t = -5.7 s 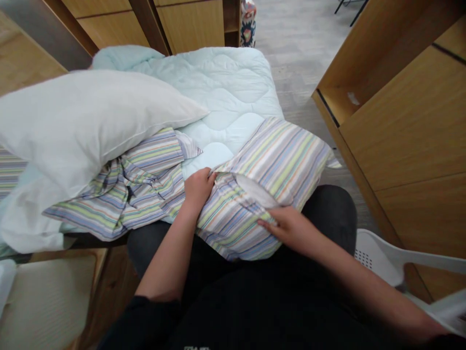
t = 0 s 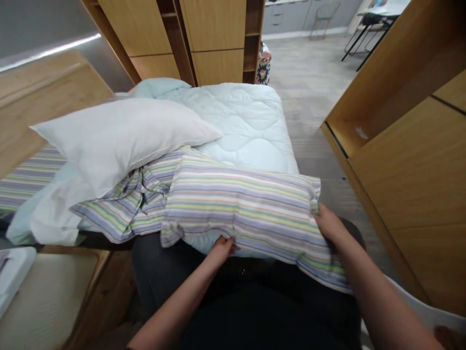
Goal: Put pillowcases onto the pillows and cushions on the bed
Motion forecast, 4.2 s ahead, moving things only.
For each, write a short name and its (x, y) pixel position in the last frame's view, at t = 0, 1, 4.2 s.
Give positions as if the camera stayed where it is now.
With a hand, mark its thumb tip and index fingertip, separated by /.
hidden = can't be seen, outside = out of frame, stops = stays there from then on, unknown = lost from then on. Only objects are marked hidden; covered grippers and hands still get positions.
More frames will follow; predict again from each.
striped pillow: (244, 212) (248, 205) (235, 192)
left hand: (241, 238)/(241, 240) (222, 168)/(218, 157) (164, 181)/(155, 178)
right hand: (309, 204)/(314, 197) (234, 192)/(235, 176) (318, 168)/(324, 163)

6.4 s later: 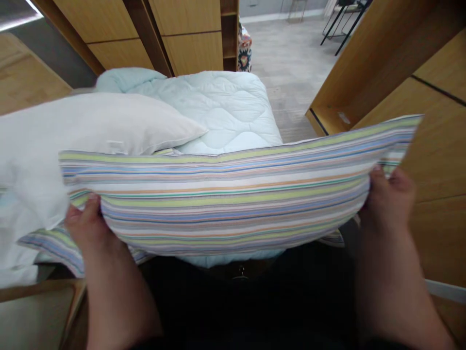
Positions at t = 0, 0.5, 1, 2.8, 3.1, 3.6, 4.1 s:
striped pillow: (237, 199) (235, 212) (233, 209) hidden (254, 128) (243, 139) (211, 133)
left hand: (116, 194)/(111, 185) (132, 194)/(126, 186) (147, 237)/(115, 210) unknown
right hand: (368, 165)/(361, 163) (330, 156)/(326, 160) (323, 205)/(335, 173) unknown

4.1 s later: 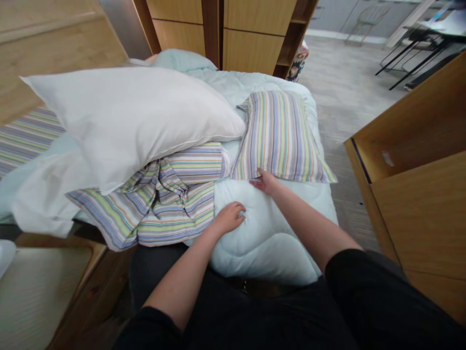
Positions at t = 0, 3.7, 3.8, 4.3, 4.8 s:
striped pillow: (280, 138) (310, 139) stops
white pillow: (131, 117) (310, 244) (304, 238) (292, 240) (302, 131)
left hand: (244, 216)/(247, 211) (215, 205)/(207, 189) (228, 219)/(224, 203) (211, 213)/(205, 209) (149, 81)/(126, 68)
right hand: (259, 165)/(258, 169) (408, 242)/(408, 225) (388, 246)/(385, 225) (367, 241)/(375, 235) outside

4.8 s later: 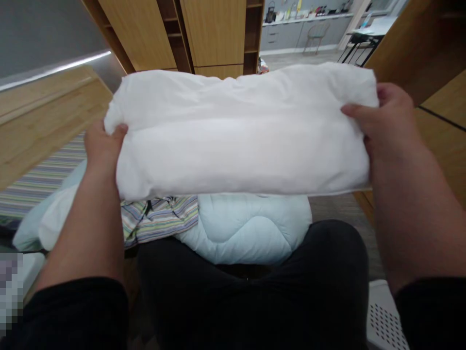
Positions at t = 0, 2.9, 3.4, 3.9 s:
white pillowcase: (57, 222) (277, 227) (261, 237) (253, 233)
left hand: (126, 127)/(113, 122) (239, 230)/(234, 220) (202, 209)/(206, 215) (149, 222)/(148, 226)
right hand: (346, 103)/(364, 88) (275, 212)/(272, 216) unknown

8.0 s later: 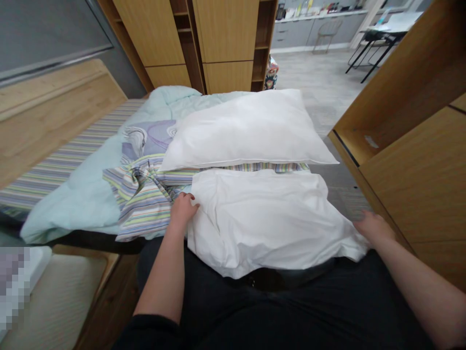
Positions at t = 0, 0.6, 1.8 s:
left hand: (198, 205)/(196, 199) (235, 251)/(240, 240) (223, 158)/(235, 165)
right hand: (349, 216)/(353, 208) (256, 242)/(255, 241) (256, 238)/(253, 235)

